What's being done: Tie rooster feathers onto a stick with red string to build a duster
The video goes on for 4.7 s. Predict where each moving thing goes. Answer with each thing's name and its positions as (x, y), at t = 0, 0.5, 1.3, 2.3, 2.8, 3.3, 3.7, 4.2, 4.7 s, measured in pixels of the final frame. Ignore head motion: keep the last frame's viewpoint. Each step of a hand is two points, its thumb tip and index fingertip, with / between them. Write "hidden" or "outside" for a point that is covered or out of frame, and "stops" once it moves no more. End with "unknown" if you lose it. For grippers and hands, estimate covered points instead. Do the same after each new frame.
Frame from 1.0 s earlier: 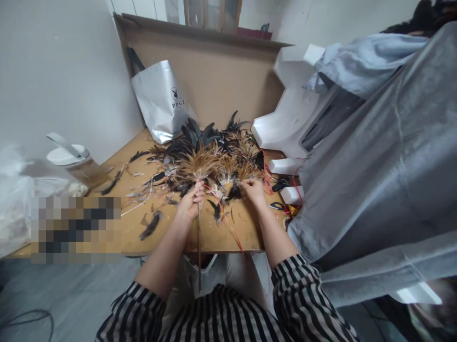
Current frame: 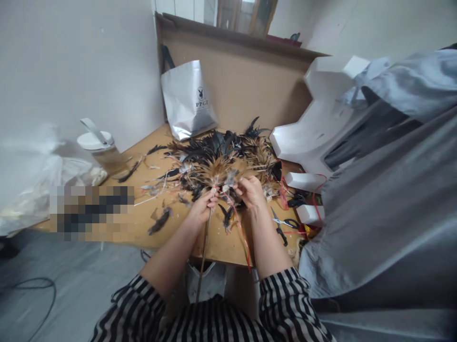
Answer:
red string: (242, 236) (240, 229) (236, 231) (236, 236) (236, 234) (238, 233) (241, 246) (231, 231) (231, 235)
tuft of brown feathers: (235, 176) (221, 178) (215, 176) hidden hidden hidden hidden hidden hidden
right hand: (238, 178)/(241, 180) (226, 183)/(227, 182) (221, 186)/(221, 185) (218, 189)/(217, 192) (220, 188)/(220, 191) (221, 188)/(220, 192) (223, 188)/(226, 186) (240, 189)/(237, 188) unknown

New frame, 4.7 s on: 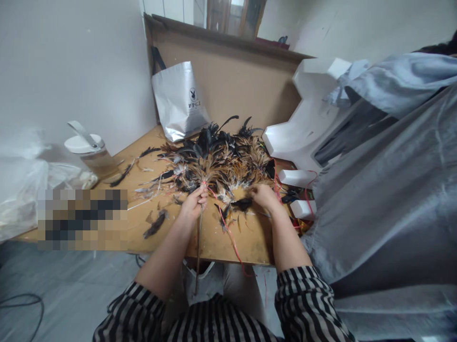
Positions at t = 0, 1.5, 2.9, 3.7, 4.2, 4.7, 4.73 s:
tuft of brown feathers: hidden (229, 177) (209, 178) (210, 177) hidden hidden hidden
left hand: (205, 188)/(204, 185) (206, 188)/(205, 186) (210, 190)/(210, 188) (213, 189)/(212, 193) (208, 191)/(208, 197) (206, 200)/(205, 190) (207, 201)/(206, 191)

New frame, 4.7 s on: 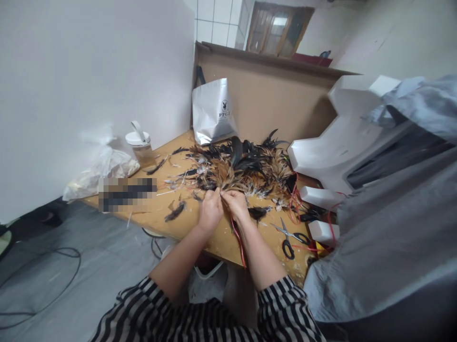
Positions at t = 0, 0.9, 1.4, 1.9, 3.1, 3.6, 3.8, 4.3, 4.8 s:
red string: (237, 237) (239, 236) (239, 236) (246, 239) (245, 236) (244, 234) (243, 233) (242, 230) (246, 230)
tuft of brown feathers: hidden hidden hidden (275, 187) (275, 185) (231, 177) (228, 178) (230, 180) (234, 181)
left hand: (222, 201)/(222, 191) (222, 193)/(221, 200) (226, 191)/(224, 193) (230, 190)/(231, 187) stops
right hand: (222, 191)/(224, 198) (223, 192)/(226, 200) (227, 191)/(229, 194) (268, 196)/(266, 200) (269, 192)/(273, 196) (232, 188)/(231, 190) (227, 190)/(227, 192) (230, 189)/(232, 190) (233, 187)/(235, 188)

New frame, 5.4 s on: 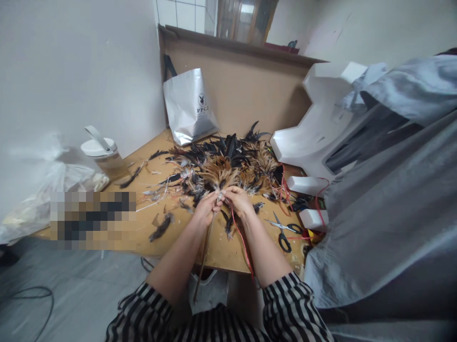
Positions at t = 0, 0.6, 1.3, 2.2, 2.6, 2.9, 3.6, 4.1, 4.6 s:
red string: (240, 234) (242, 235) (239, 242) (239, 241) (240, 240) (240, 242) (237, 244) stops
left hand: (221, 193)/(222, 193) (221, 192)/(221, 195) (217, 192)/(217, 197) (218, 199)/(217, 191) (219, 200)/(220, 200) (217, 201)/(221, 204) (212, 197)/(213, 207) (215, 203)/(218, 196) (220, 200)/(221, 197)
right hand: (222, 191)/(225, 193) (221, 192)/(227, 197) (215, 194)/(215, 196) (219, 194)/(223, 200) (219, 198)/(221, 202) (219, 201)/(220, 205) (214, 198)/(214, 202) (216, 196)/(218, 203) (220, 198)/(219, 202)

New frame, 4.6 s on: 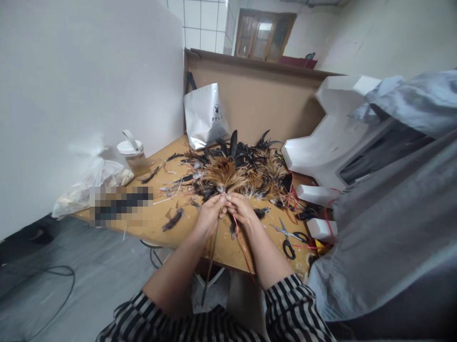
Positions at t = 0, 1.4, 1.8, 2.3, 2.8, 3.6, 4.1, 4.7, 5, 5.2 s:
feather duster on a stick: (224, 176) (225, 176) (227, 171) (227, 171) (232, 174) (236, 174) (232, 174) (243, 204) (233, 275) (228, 329)
red string: (239, 238) (237, 239) (240, 234) (241, 231) (245, 230) (245, 231) (245, 234) hidden hidden hidden
tuft of brown feathers: hidden hidden (272, 187) (272, 184) (240, 184) (237, 181) hidden hidden hidden hidden
left hand: (227, 198)/(228, 196) (224, 195)/(223, 200) (227, 186)/(226, 189) (227, 189)/(228, 190) (232, 192)/(232, 195) (234, 194)/(233, 196) (230, 192)/(230, 196) (216, 230)/(220, 230) (191, 272)/(213, 257) (182, 324)/(205, 312)
right hand: (227, 197)/(226, 201) (224, 196)/(226, 199) (264, 195)/(265, 204) (271, 192)/(273, 199) (239, 190)/(241, 194) (235, 190)/(238, 192) (232, 195)/(231, 198) (226, 226)/(225, 229) (216, 251)/(218, 249) (201, 295)/(209, 282)

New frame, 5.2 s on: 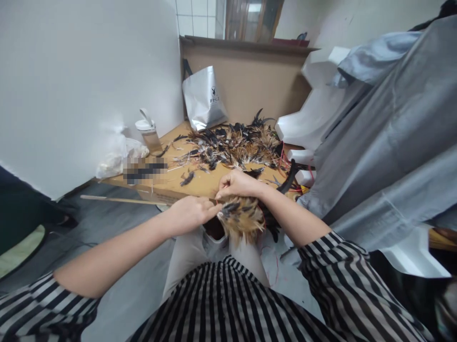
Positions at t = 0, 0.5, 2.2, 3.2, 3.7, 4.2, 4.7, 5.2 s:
feather duster on a stick: (237, 215) (220, 192) (205, 145) (228, 151) (233, 145) (231, 146) (229, 145) (223, 148)
red string: hidden (284, 227) (234, 229) (235, 195) (242, 196) (243, 193) (247, 192) (248, 188)
left hand: (209, 213)/(221, 210) (200, 214)/(201, 211) (192, 169)/(190, 171) (227, 168)/(225, 167) (229, 167)/(228, 160) (232, 163)/(232, 162) (228, 164)/(228, 161) (225, 167)/(225, 164)
right hand: (218, 197)/(222, 196) (233, 226)/(230, 228) (303, 269)/(299, 258) (228, 171)/(228, 174) (228, 161)/(230, 166) (231, 161)/(233, 165) (234, 159)/(233, 163) (249, 158)/(251, 161)

